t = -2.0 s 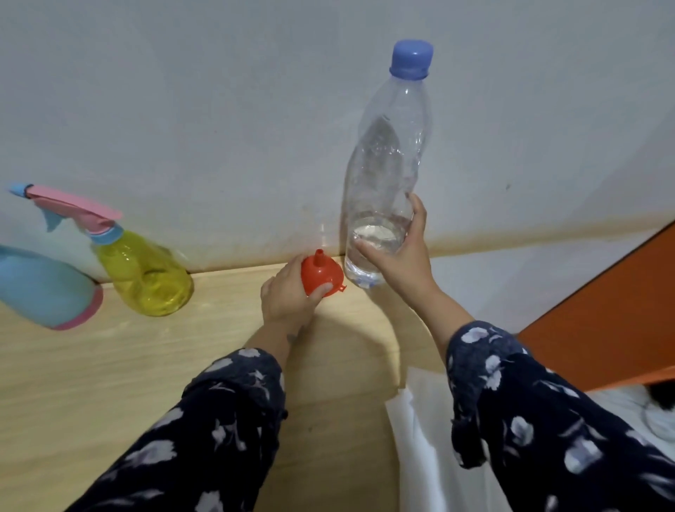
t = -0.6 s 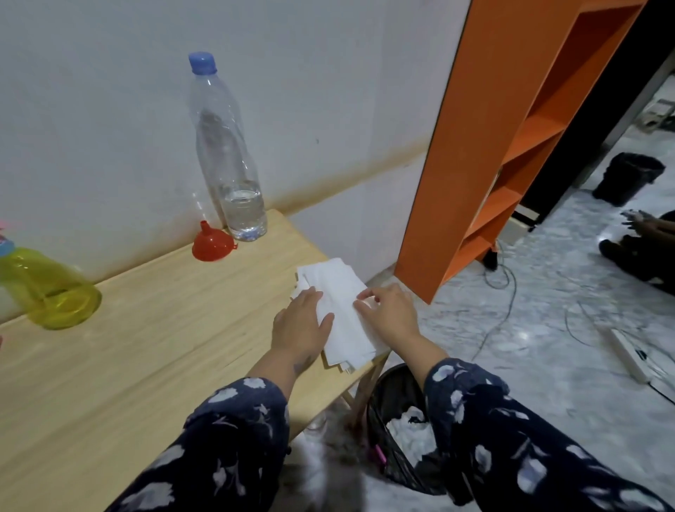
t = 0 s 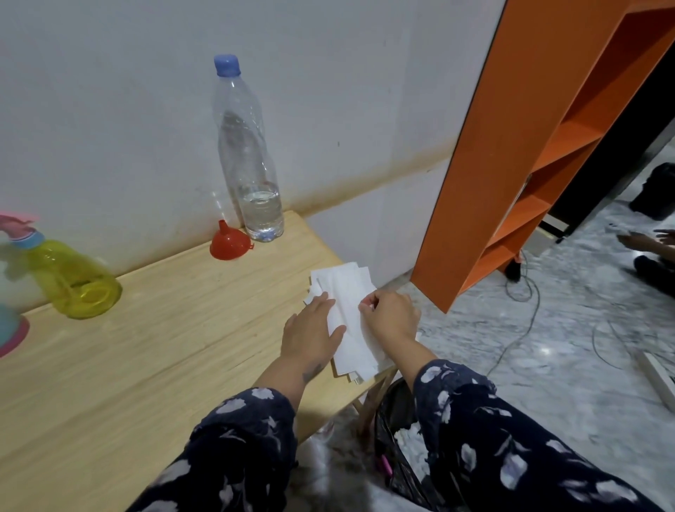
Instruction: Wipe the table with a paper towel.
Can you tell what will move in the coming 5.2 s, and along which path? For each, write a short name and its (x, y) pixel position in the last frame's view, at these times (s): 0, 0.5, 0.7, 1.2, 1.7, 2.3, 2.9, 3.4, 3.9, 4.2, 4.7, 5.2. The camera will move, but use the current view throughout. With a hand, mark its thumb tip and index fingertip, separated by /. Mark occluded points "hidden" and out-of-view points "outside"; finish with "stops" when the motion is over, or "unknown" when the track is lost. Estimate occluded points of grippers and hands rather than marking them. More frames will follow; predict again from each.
white paper towel: (354, 319) (358, 321) (359, 315) (358, 317) (352, 319) (263, 255) (99, 333) (55, 404) (57, 411) (49, 410) (46, 405) (32, 459)
left hand: (341, 320)/(332, 294) (340, 320)/(331, 294) (341, 321)/(331, 293) (340, 322)/(331, 295) (336, 315)/(326, 289) (204, 229)/(256, 241) outside outside outside outside outside outside
right hand: (368, 300)/(364, 306) (363, 274)/(350, 270) (370, 271)/(354, 260) (352, 269)/(353, 292) (351, 283)/(354, 299) (260, 218)/(241, 206) (105, 286)/(69, 280) (45, 387)/(47, 345) (50, 383)/(64, 358) (10, 394)/outside outside/(18, 371) outside/(6, 432)

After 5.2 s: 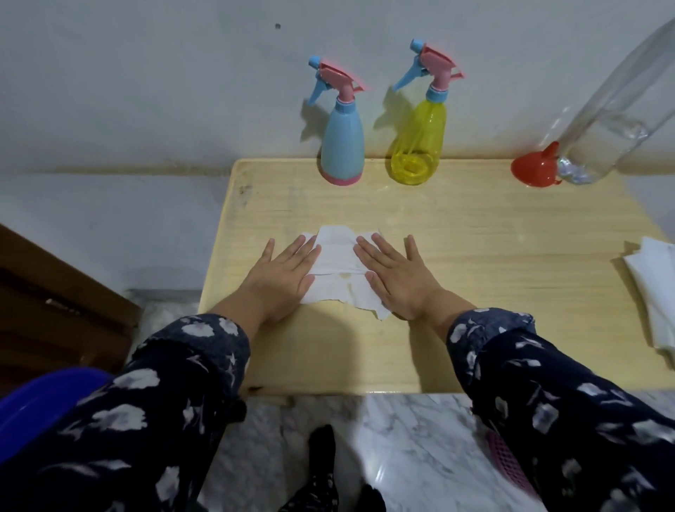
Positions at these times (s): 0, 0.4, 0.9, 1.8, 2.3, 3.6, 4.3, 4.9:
white paper towel: (340, 269) (345, 321) (355, 384) (429, 222) (423, 203) (488, 382) (523, 211) (503, 194)
left hand: (310, 273)/(317, 241) (315, 347)/(320, 301) (330, 421)/(327, 357) (412, 227)/(407, 212) (405, 211)/(403, 188) (465, 404)/(466, 363) (504, 224)/(493, 206) (484, 216)/(483, 189)
right hand: (372, 270)/(359, 243) (382, 339)/(366, 300) (397, 421)/(378, 360) (456, 227)/(444, 213) (444, 209)/(431, 189) (529, 408)/(491, 363) (552, 223)/(537, 202) (520, 211)/(506, 187)

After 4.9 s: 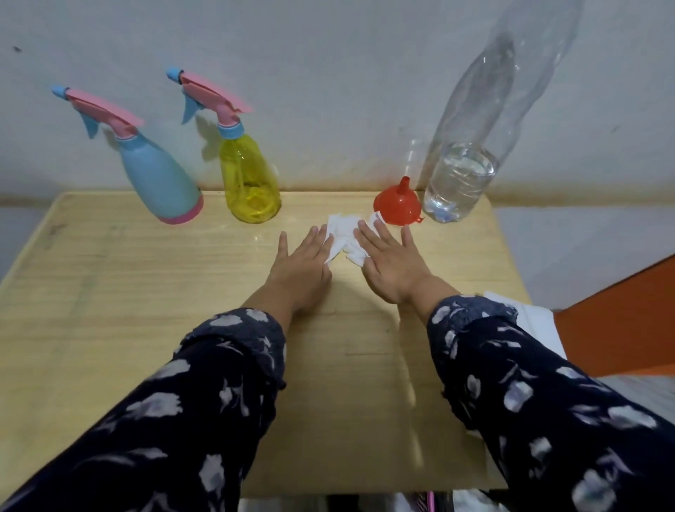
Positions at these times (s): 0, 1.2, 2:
white paper towel: (348, 235) outside outside
left hand: (322, 262)/(329, 229) outside/(372, 497) outside
right hand: (365, 256)/(358, 226) outside outside

